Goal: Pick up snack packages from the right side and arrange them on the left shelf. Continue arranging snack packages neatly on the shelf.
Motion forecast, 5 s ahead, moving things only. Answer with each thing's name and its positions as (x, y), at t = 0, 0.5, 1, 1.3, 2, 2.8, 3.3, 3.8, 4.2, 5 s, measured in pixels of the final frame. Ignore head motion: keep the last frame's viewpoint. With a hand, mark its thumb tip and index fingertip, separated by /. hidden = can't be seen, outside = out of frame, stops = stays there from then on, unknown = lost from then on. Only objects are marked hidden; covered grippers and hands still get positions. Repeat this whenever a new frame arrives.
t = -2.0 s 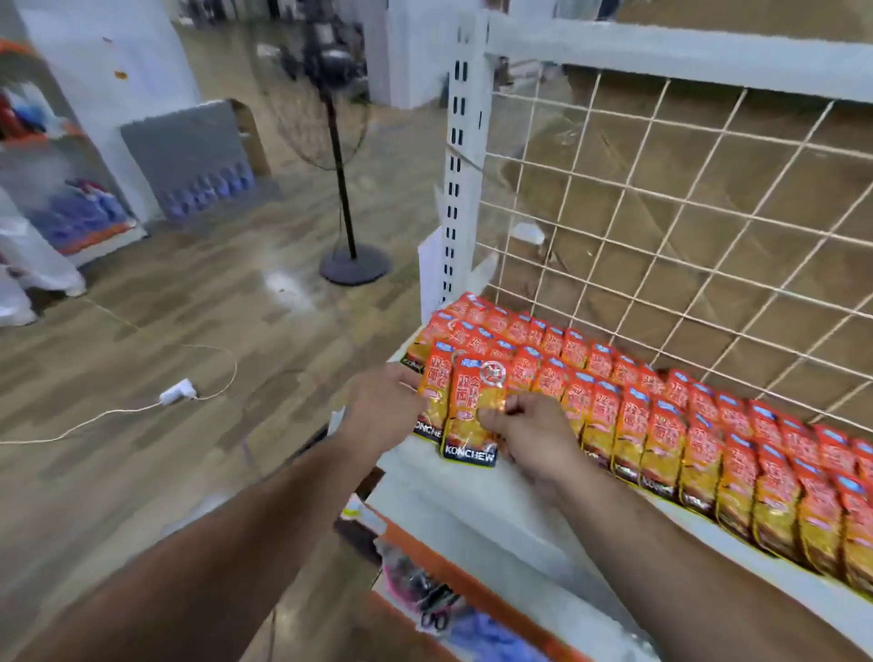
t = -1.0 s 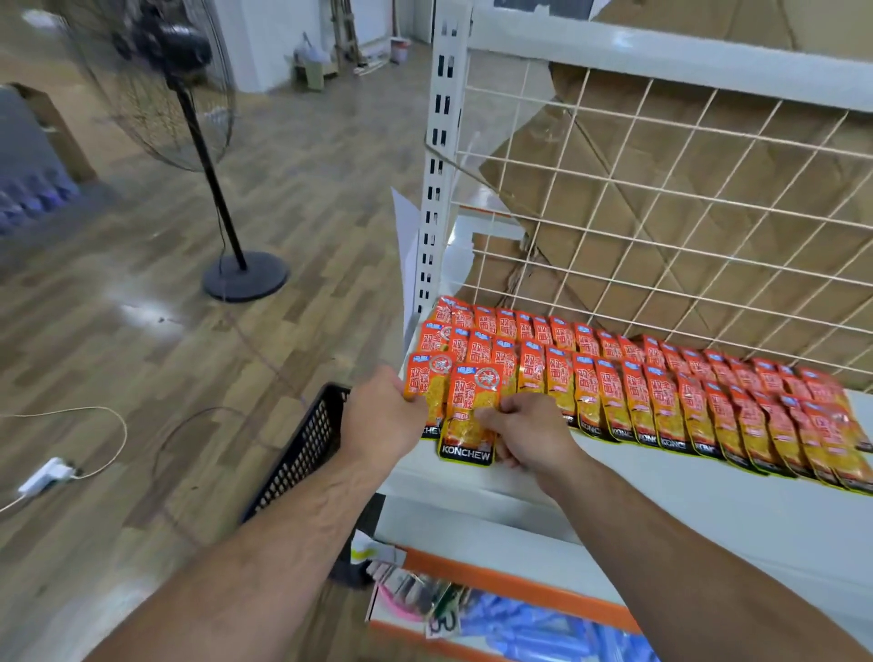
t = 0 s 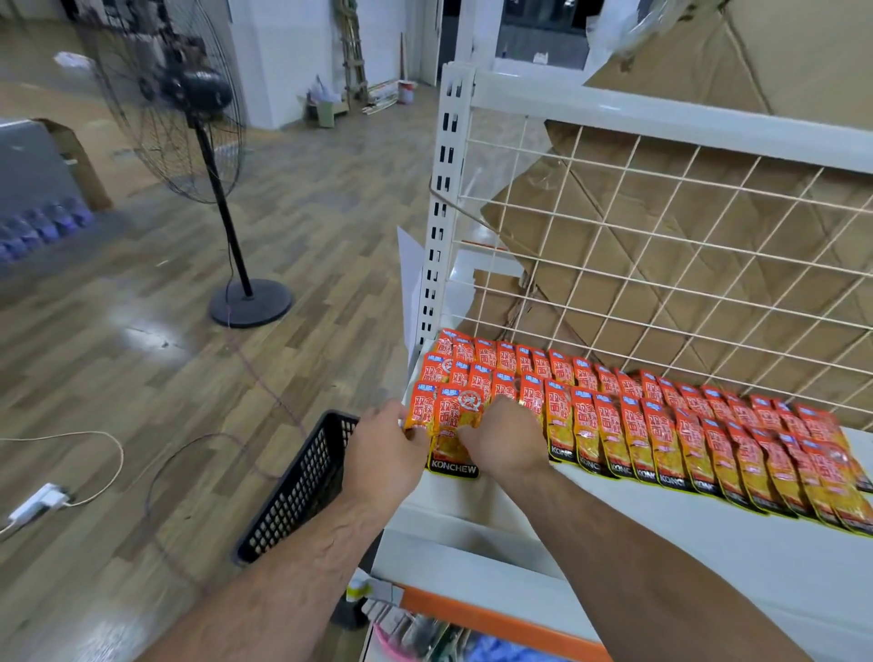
red and orange snack packet: (420, 410) (425, 391) (421, 427) (421, 427) hidden hidden hidden hidden hidden hidden
left hand: (418, 423)/(409, 415) (453, 434)/(445, 407) (652, 512)/(638, 450) (869, 624)/(838, 540) outside outside outside outside outside outside
right hand: (465, 424)/(486, 425) (484, 424)/(494, 425) (666, 543)/(670, 482) outside outside outside outside outside outside outside

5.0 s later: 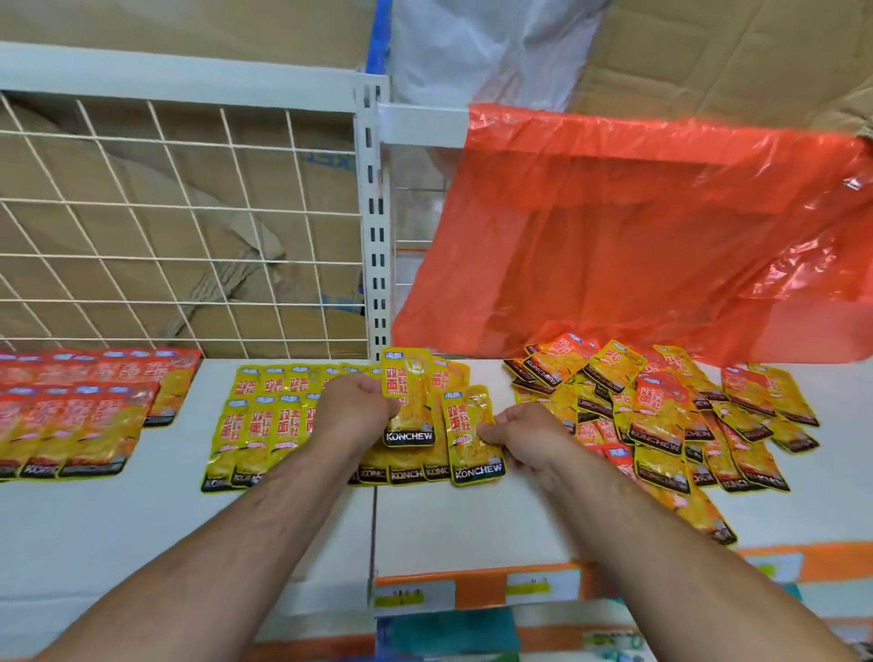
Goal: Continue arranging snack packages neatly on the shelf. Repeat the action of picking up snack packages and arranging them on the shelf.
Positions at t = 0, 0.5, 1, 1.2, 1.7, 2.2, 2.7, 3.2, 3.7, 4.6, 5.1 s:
yellow snack packet: (408, 397) (389, 402) (397, 428) (412, 433) (370, 457) (231, 486) (224, 479) (240, 445) (220, 478) stops
red and orange snack packet: hidden hidden hidden hidden (609, 495) (609, 495) (609, 495) (609, 495) (609, 495) (604, 468) (601, 459)
left hand: (400, 403)/(387, 408) (379, 408)/(364, 408) (392, 434)/(377, 429) (406, 443)/(389, 442) (359, 468)/(342, 464) (210, 498)/(192, 501) (197, 483)/(171, 499) (236, 460)/(228, 436) (458, 498)/(457, 456) (685, 520)/(620, 471) (654, 514)/(616, 477)
right hand: (473, 430)/(495, 438) (467, 432)/(483, 441) (474, 427)/(493, 433) (487, 432)/(496, 446) (443, 444)/(452, 447) (324, 460)/(335, 432) (305, 460)/(314, 446) (328, 463)/(341, 441) (502, 494)/(516, 468) (679, 498)/(710, 475) (673, 492)/(702, 480)

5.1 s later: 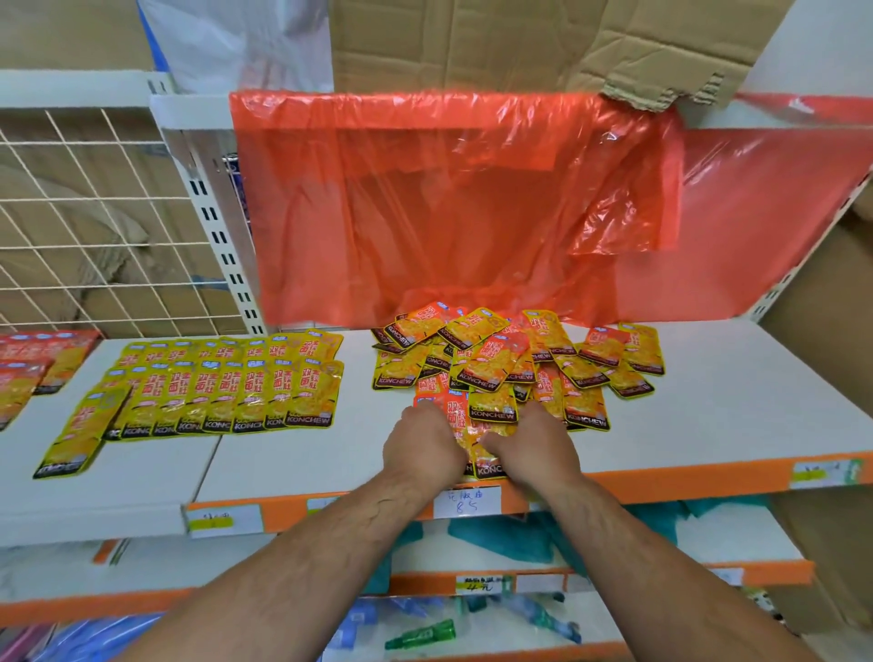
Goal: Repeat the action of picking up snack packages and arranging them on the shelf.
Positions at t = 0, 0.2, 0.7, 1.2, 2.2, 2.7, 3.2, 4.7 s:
red and orange snack packet: (432, 407) (431, 403) (397, 421) (201, 455) outside outside outside outside
red and orange snack packet: (475, 438) (472, 436) (431, 432) (249, 449) outside outside outside outside
left hand: (461, 449)/(434, 420) (451, 439)/(428, 413) (373, 423)/(380, 423) (198, 477)/(199, 468) outside outside outside outside
right hand: (483, 429)/(519, 420) (477, 428)/(512, 421) (428, 430)/(448, 429) (259, 450)/(276, 456) outside outside outside outside

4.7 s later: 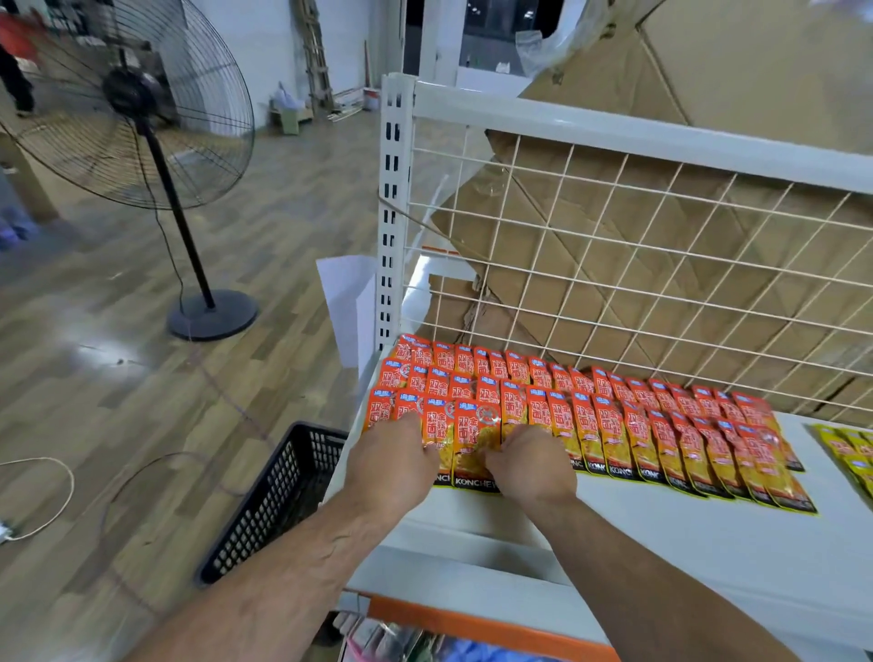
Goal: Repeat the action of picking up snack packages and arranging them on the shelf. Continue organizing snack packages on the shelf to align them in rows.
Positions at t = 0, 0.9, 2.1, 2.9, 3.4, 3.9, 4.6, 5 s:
left hand: (433, 435)/(418, 440) (596, 517)/(584, 478) outside outside outside outside outside outside
right hand: (484, 448)/(502, 463) (607, 534)/(617, 495) outside outside outside outside outside outside

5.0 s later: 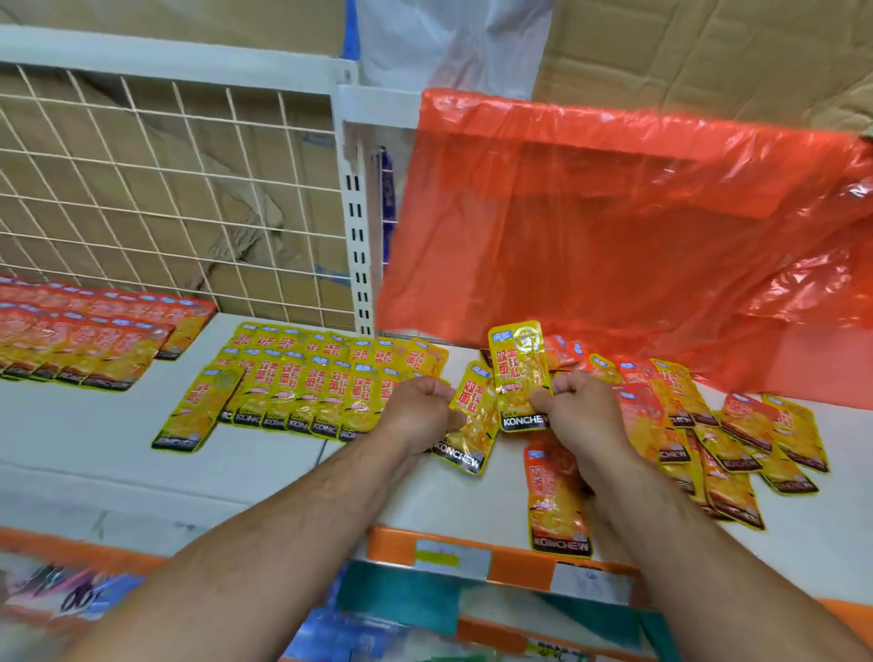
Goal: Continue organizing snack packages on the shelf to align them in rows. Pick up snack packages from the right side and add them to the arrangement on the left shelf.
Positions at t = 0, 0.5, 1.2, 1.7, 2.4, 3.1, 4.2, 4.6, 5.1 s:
yellow snack packet: (471, 418) (271, 413) (217, 414) stops
yellow snack packet: (520, 377) (334, 395) (273, 413) (256, 412) (252, 414) stops
red and orange snack packet: (557, 498) (557, 498) (557, 498) (557, 498) (557, 498) (557, 498) (547, 485) (543, 478) (416, 497)
red and orange snack packet: (647, 420) (647, 420) (647, 420) (647, 420) (647, 420) (647, 420) (635, 425) (631, 427) (465, 475)
left hand: (468, 421)/(458, 403) (275, 406)/(259, 401) (205, 407)/(190, 404) (213, 401)/(190, 400) (209, 398)/(207, 386) (340, 440)/(347, 422) (566, 492)/(527, 467) (533, 493)/(529, 482) (407, 506)/(393, 506)
right hand: (533, 397)/(561, 406) (341, 408)/(355, 415) (278, 430)/(291, 429) (267, 421)/(266, 434) (261, 416)/(270, 439) (385, 470)/(405, 470) (633, 435)/(673, 434) (646, 430)/(675, 450) (475, 482)/(496, 492)

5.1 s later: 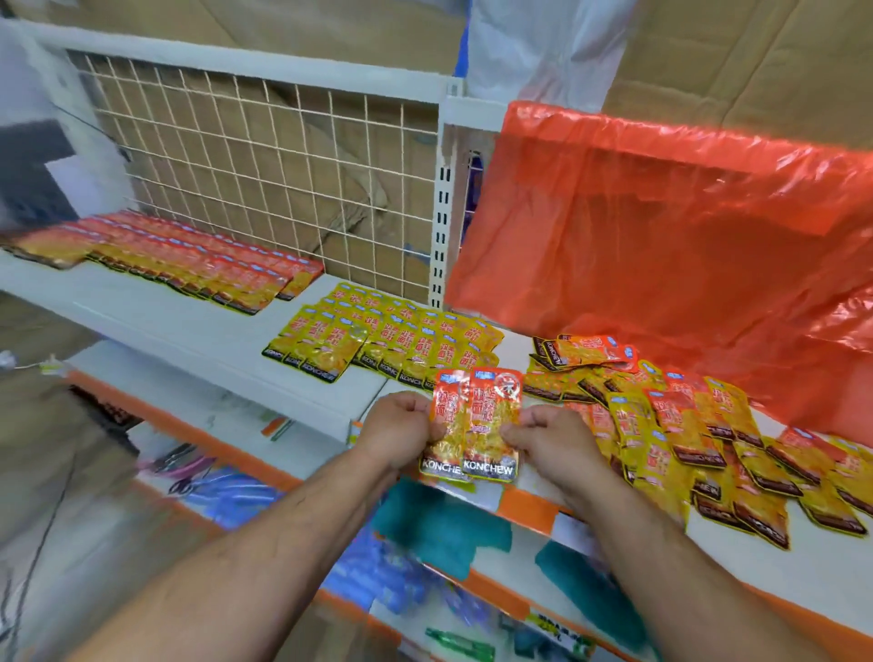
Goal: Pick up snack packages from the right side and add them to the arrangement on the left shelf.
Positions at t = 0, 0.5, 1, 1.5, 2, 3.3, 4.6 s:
red and orange snack packet: (447, 424) (160, 393) (71, 341) (48, 264) (48, 240) (37, 231) (29, 232)
red and orange snack packet: (492, 423) (196, 387) (96, 330) (73, 259) (57, 247) (52, 234) (50, 240)
left hand: (439, 431)/(427, 423) (182, 408)/(168, 397) (83, 360)/(81, 353) (58, 281)/(52, 277) (67, 248)/(54, 245) (61, 242)/(62, 239) (120, 299)/(167, 283)
right hand: (499, 427)/(514, 437) (237, 394)/(252, 396) (140, 340)/(146, 342) (109, 275)/(122, 270) (99, 264)/(93, 267) (97, 255)/(93, 256) (137, 316)/(184, 297)

